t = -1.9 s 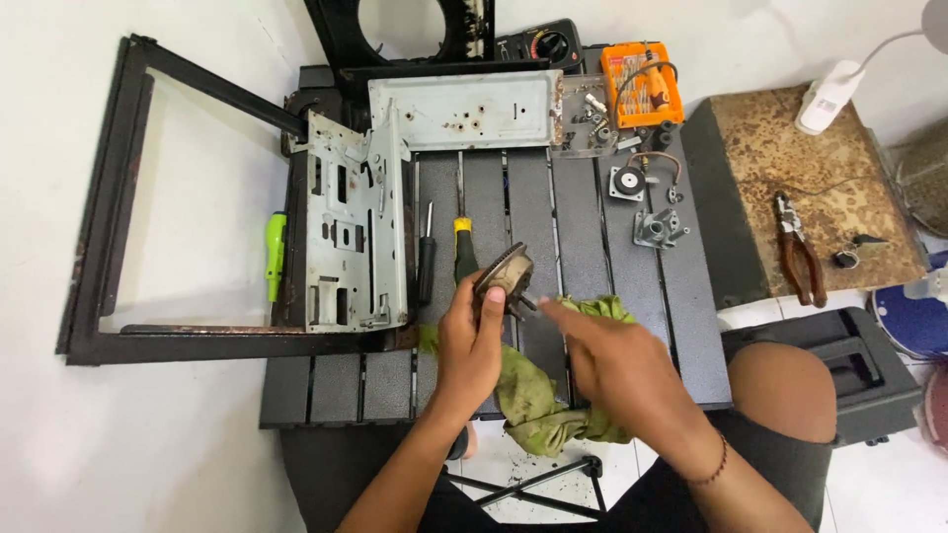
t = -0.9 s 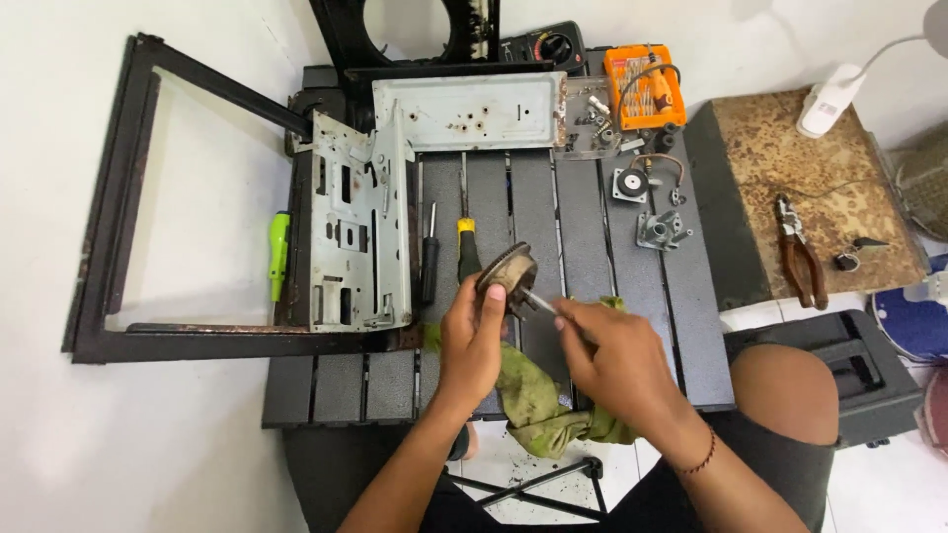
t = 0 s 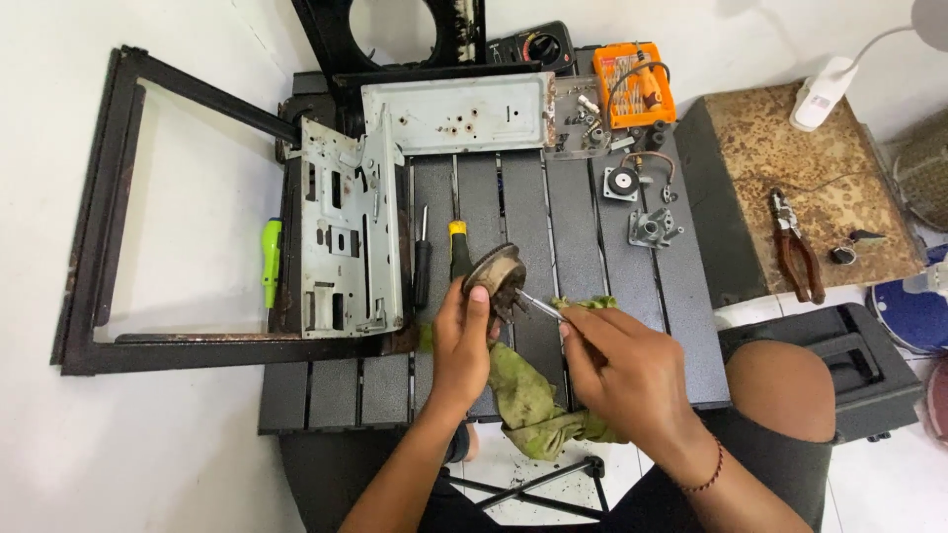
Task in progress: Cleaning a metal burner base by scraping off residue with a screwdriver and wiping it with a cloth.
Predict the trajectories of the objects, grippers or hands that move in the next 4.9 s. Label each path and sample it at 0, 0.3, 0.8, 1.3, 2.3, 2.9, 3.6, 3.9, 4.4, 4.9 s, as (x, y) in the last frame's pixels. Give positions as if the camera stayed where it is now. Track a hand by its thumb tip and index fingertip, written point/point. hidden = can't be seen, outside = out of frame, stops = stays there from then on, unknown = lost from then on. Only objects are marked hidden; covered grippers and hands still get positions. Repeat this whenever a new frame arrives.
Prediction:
round metal burner base: (496, 277) (499, 277) (503, 281) (484, 304) (493, 309) (490, 306) (480, 310) (486, 312) (487, 316) (455, 297)
clear-handled tester screwdriver: (545, 306) (550, 300) (537, 315) (518, 348) (517, 350) (519, 343) (504, 357) (514, 345) (509, 357) (563, 314)
left hand: (480, 291)/(497, 292) (483, 293)/(499, 289) (487, 296)/(503, 285) (466, 336)/(485, 294) (475, 344)/(487, 293) (466, 333)/(483, 283) (449, 330)/(485, 290) (459, 337)/(481, 294) (462, 341)/(484, 296) (420, 313)/(444, 291)
right hand: (573, 326)/(562, 312) (571, 319)/(564, 305) (557, 331)/(553, 334) (537, 364)/(533, 394) (537, 372)/(533, 389) (533, 362)/(558, 393) (517, 369)/(516, 408) (532, 358)/(532, 387) (523, 374)/(521, 406) (568, 306)/(553, 328)

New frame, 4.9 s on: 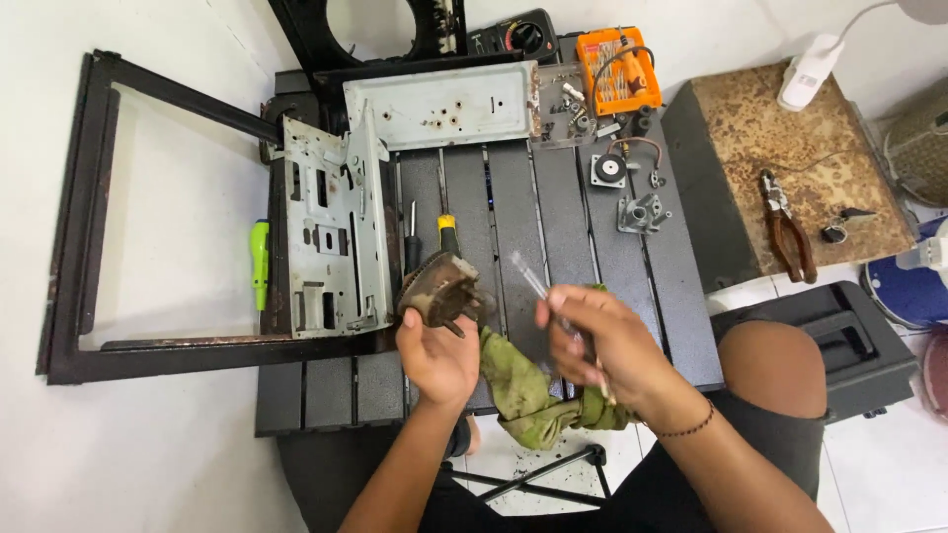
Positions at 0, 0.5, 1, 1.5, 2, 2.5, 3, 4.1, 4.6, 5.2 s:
round metal burner base: (441, 290) (456, 287) (513, 297) (526, 294) stops
clear-handled tester screwdriver: (551, 303) (583, 278) (590, 267) (598, 259) (603, 255) (604, 259) (604, 316) (580, 325) (584, 342) (542, 354)
left hand: (408, 308)/(431, 286) (421, 320)/(452, 284) (534, 317)/(512, 275) (538, 351)/(535, 296) (567, 388)/(574, 385) (579, 371)/(588, 373) (591, 363)/(584, 328) (574, 358)/(586, 335) (582, 345)/(598, 339) (529, 354)/(550, 331)
right hand: (556, 295)/(542, 318) (585, 253)/(566, 258) (594, 247)/(576, 246) (601, 241)/(584, 239) (603, 240)/(597, 241) (604, 246)/(599, 247) (596, 262)/(592, 263) (581, 286)/(573, 290) (577, 301)/(568, 308) (583, 331)/(576, 303)

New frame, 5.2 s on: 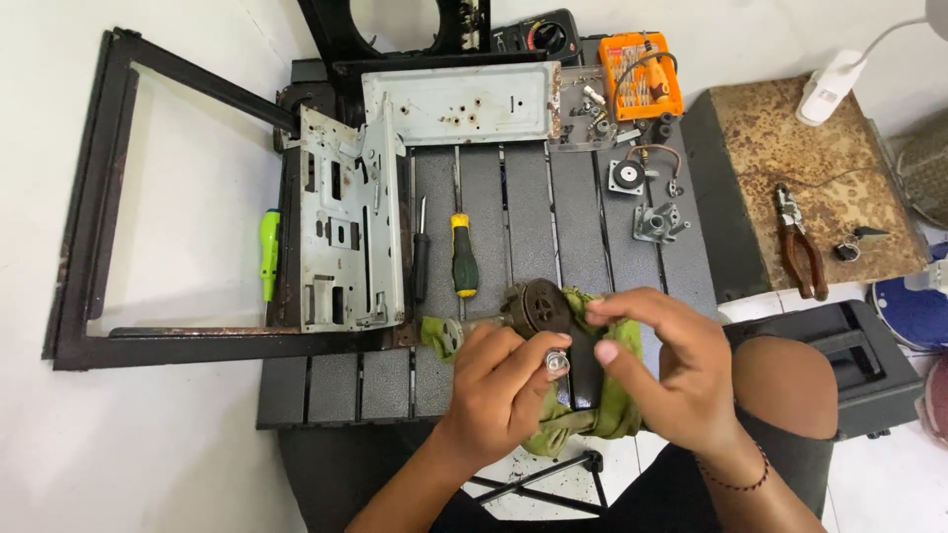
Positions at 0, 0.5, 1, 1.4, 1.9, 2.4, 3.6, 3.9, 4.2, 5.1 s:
clear-handled tester screwdriver: (555, 361) (514, 337) (519, 330) (526, 325) (548, 301) (532, 277) (558, 305) (560, 308) (565, 306) (559, 316)
left hand: (542, 361)/(564, 339) (495, 323)/(524, 317) (503, 306)/(527, 308) (515, 303)/(539, 300) (537, 277)/(564, 278) (521, 291)/(550, 295) (552, 316)/(572, 323) (549, 320)/(556, 310) (556, 321)/(566, 295) (546, 320)/(563, 293)
right hand: (599, 340)/(593, 312) (552, 349)/(533, 332) (533, 334)/(526, 321) (536, 327)/(535, 309) (572, 284)/(572, 269) (590, 240)/(573, 226) (575, 304)/(564, 301) (573, 309)/(570, 313) (580, 306)/(576, 307) (589, 304)/(578, 286)

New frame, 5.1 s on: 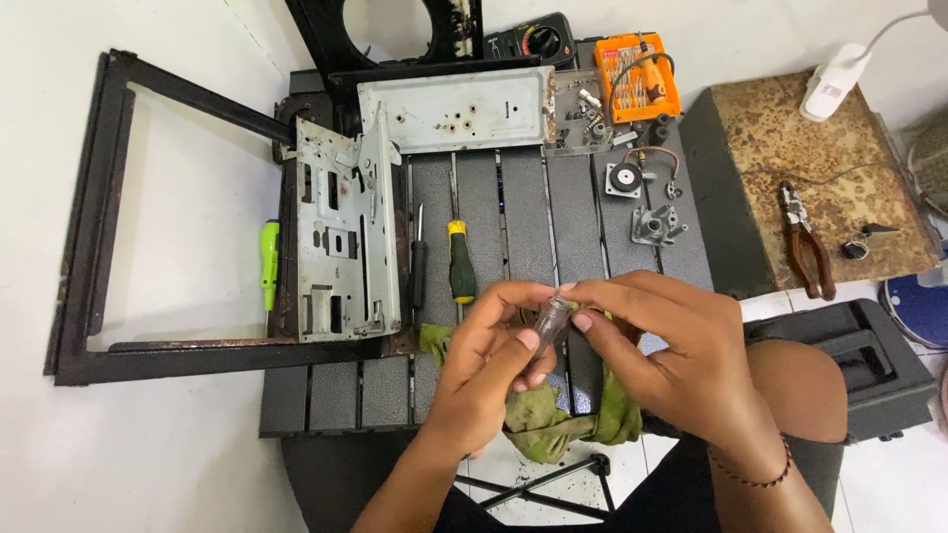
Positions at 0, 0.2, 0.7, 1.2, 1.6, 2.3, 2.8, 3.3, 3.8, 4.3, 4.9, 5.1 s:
clear-handled tester screwdriver: (548, 326) (549, 329) (552, 329) (548, 321) (554, 325) (567, 334) (565, 339) (559, 340) (557, 332) (539, 336) (567, 332) (561, 332)
small brass screwdriver cap: hidden hidden hidden (591, 259) (591, 277) (584, 323) (578, 338) (574, 337) (574, 325) (577, 316) hidden hidden
left hand: (535, 329)/(552, 302) (539, 335)/(558, 305) (537, 337)/(560, 308) (532, 326)/(560, 301) (538, 335)/(563, 307) (560, 341)/(567, 327) (564, 347)/(569, 329) (560, 348)/(560, 326) (562, 340)/(564, 325) (566, 334)/(569, 321) (572, 341)/(565, 326) (573, 340)/(560, 329)
right hand: (577, 314)/(565, 295) (580, 311)/(568, 302) (607, 304)/(605, 288) (601, 261)/(578, 249) (603, 292)/(581, 271) (593, 331)/(576, 315) (585, 346)/(567, 326) (583, 342)/(562, 329) (576, 335)/(565, 320) (579, 325)/(573, 316) (577, 326)/(583, 330) (579, 324)/(590, 337)

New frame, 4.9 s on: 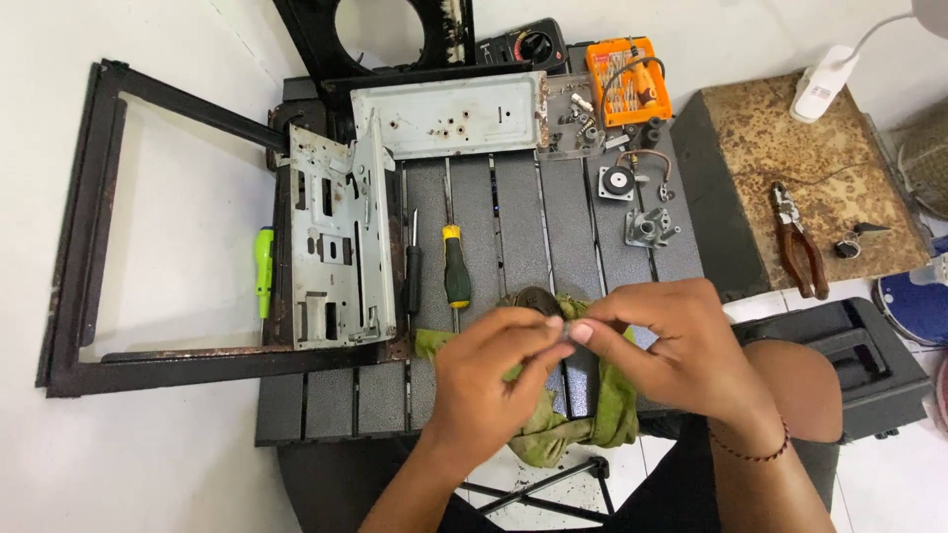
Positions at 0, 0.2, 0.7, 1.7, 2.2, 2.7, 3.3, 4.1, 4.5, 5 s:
round metal burner base: (535, 301) (535, 301) (535, 301) (535, 301) (535, 301) (535, 301) (535, 301) (535, 301) (535, 318) (495, 322)
clear-handled tester screwdriver: (561, 336) (556, 336) (544, 335) (553, 324) (550, 317) (564, 324) (570, 319) (637, 239) (606, 249) (628, 253)
small brass screwdriver cap: hidden hidden hidden (567, 305) (578, 290) (588, 276) (631, 238) (687, 189) (646, 211) (667, 211)
left hand: (566, 345)/(559, 330) (567, 344)/(554, 333) (563, 346)/(562, 290) (546, 334)/(575, 339) (554, 331)/(572, 345) (553, 334)/(583, 350) (561, 338)/(584, 327) (517, 311)/(471, 267) (532, 357)/(506, 297) (551, 353)/(489, 292)
right hand: (571, 329)/(577, 333) (573, 328)/(585, 341) (580, 316)/(581, 328) (573, 312)/(538, 292) (561, 297)/(535, 296) (599, 275)/(564, 276) (593, 283)/(571, 282) (667, 215)/(642, 212) (619, 233)/(612, 221) (644, 239)/(625, 241)

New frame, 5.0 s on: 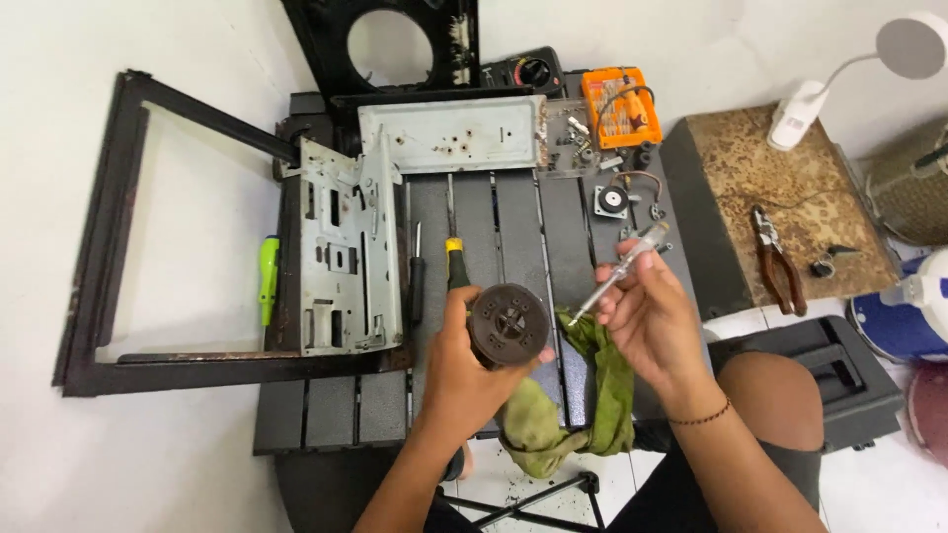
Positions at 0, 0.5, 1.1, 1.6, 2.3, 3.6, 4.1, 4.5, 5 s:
round metal burner base: (508, 324) (478, 293) (492, 314) (501, 321) (481, 308) (489, 326) (491, 329) (498, 335) (499, 333)
clear-handled tester screwdriver: (625, 265) (640, 276) (608, 359) (584, 398) (666, 386) (569, 399) (577, 408) (584, 414) (601, 420)
small brass screwdriver cap: (662, 227) (707, 265) (667, 378) (631, 433) (751, 428) (610, 430) (626, 442) (627, 444) (664, 460)
left hand: (554, 359)/(494, 300) (522, 325)/(495, 283) (529, 337)/(497, 296) (522, 336)/(497, 308) (536, 341)/(479, 281) (469, 323)/(529, 314) (475, 326)/(528, 317) (473, 332)/(532, 322) (468, 331)/(531, 322)
right hand: (641, 252)/(622, 253) (626, 285)/(620, 273) (570, 353)/(569, 346) (552, 387)/(553, 373) (631, 383)/(634, 367) (536, 388)/(539, 385) (549, 400)/(545, 394) (550, 406)/(546, 391) (561, 414)/(561, 399)

